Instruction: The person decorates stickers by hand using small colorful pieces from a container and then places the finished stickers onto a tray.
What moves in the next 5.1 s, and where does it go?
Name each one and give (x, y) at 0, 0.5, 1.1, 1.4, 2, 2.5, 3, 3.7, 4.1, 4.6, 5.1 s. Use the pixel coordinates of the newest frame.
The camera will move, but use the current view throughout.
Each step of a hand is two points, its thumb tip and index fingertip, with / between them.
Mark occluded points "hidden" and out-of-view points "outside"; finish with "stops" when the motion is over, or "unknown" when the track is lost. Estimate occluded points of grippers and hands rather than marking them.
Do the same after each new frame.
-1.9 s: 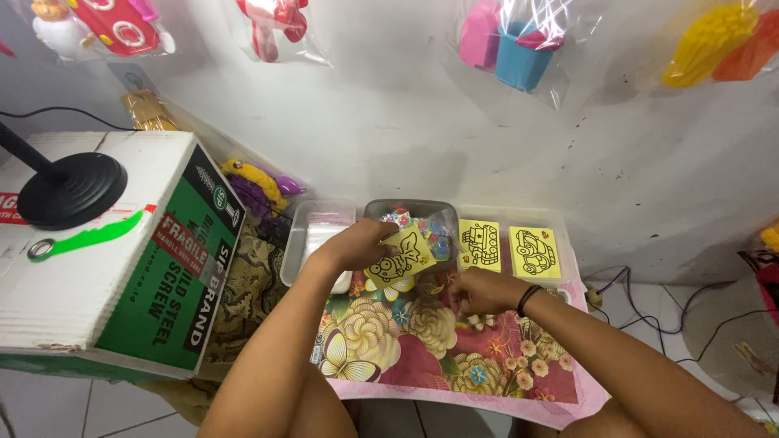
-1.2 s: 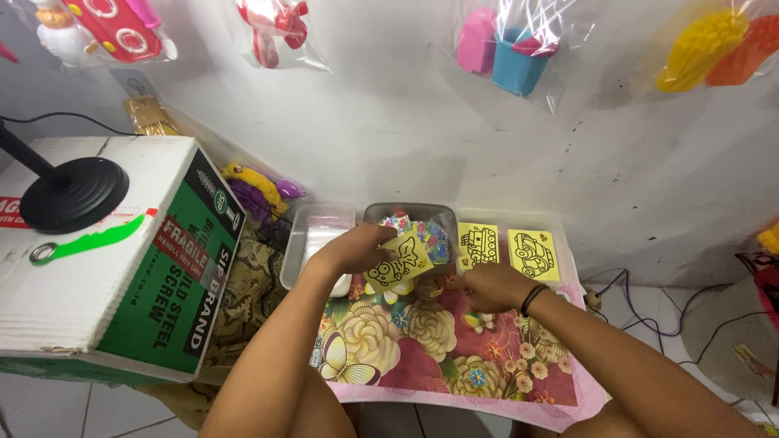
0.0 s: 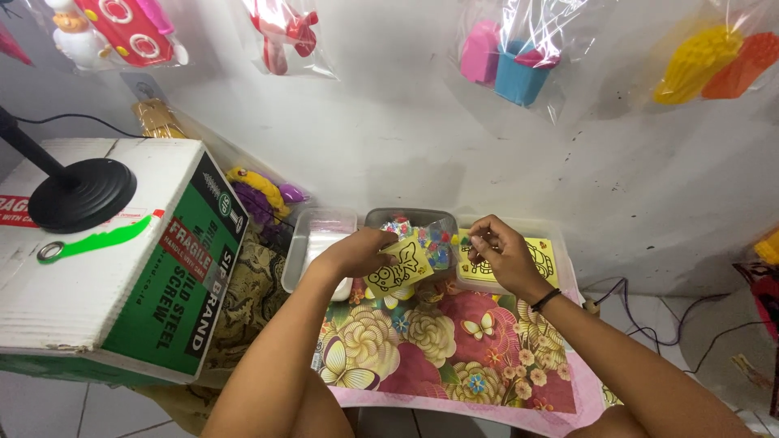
yellow fish sticker card in clear plastic sleeve: (399, 268) (401, 271) (415, 281) (417, 281) (430, 282) (430, 285) (430, 284) (430, 284) (434, 288) (435, 271) (423, 230)
small bunch of colorful pieces: (460, 242) (451, 249) (436, 260) (432, 267) (434, 274) (441, 278) (429, 274) (426, 272) (425, 276) (428, 261) (410, 230)
left hand: (390, 261)/(394, 252) (393, 264)/(397, 256) (412, 274)/(411, 266) (415, 275)/(415, 268) (424, 282)/(423, 271) (415, 284)/(425, 270) (414, 289)/(424, 268) (414, 291)/(425, 267) (419, 295)/(428, 276) (420, 276)/(429, 258) (423, 246)/(419, 224)
right hand: (476, 239)/(470, 233) (470, 245)/(463, 241) (453, 262)/(455, 248) (450, 265)/(458, 245) (449, 270)/(450, 264) (450, 278)/(446, 260) (448, 273)/(446, 266) (444, 273)/(444, 273) (442, 278)/(445, 277) (461, 246)/(454, 248) (456, 249)/(448, 246)

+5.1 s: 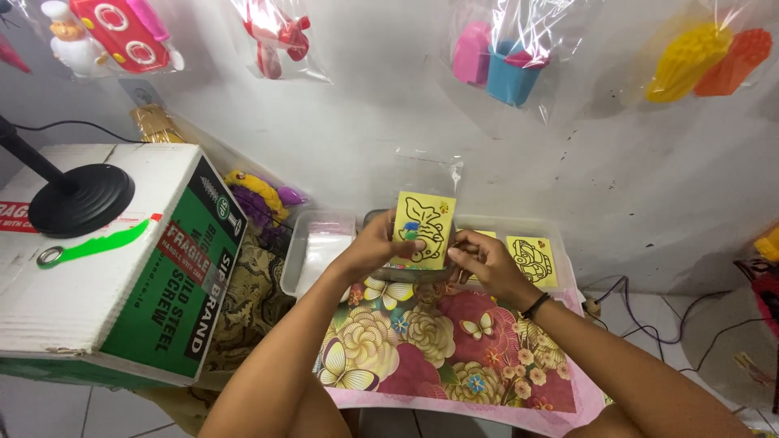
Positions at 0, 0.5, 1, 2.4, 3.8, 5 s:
yellow fish sticker card in clear plastic sleeve: (422, 231) (430, 244) (430, 246) (432, 250) (432, 247) (438, 256)
small bunch of colorful pieces: (410, 231) (424, 248) (425, 249) (428, 254) (428, 251) (434, 268)
left hand: (422, 248)/(419, 226) (431, 262)/(425, 244) (430, 262)/(426, 244) (432, 268)/(430, 252) (443, 261)/(431, 250) (417, 250)/(419, 242)
right hand: (456, 250)/(448, 247) (459, 258)/(457, 260) (455, 263)/(453, 242) (455, 260)/(454, 248) (446, 274)/(449, 244) (459, 262)/(453, 256)

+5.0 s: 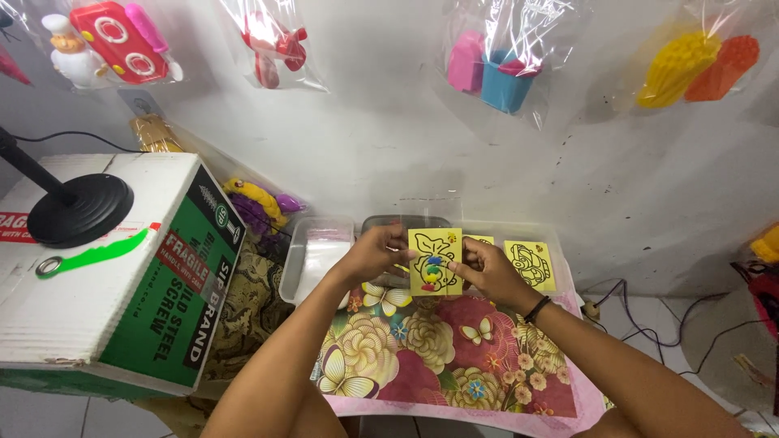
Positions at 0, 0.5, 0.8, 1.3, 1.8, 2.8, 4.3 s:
right hand: (455, 265)/(449, 260) (451, 264)/(449, 262) (452, 264)/(449, 260) (455, 250)/(452, 229) (458, 251)/(456, 250) (463, 268)/(453, 242) (455, 264)/(458, 249)

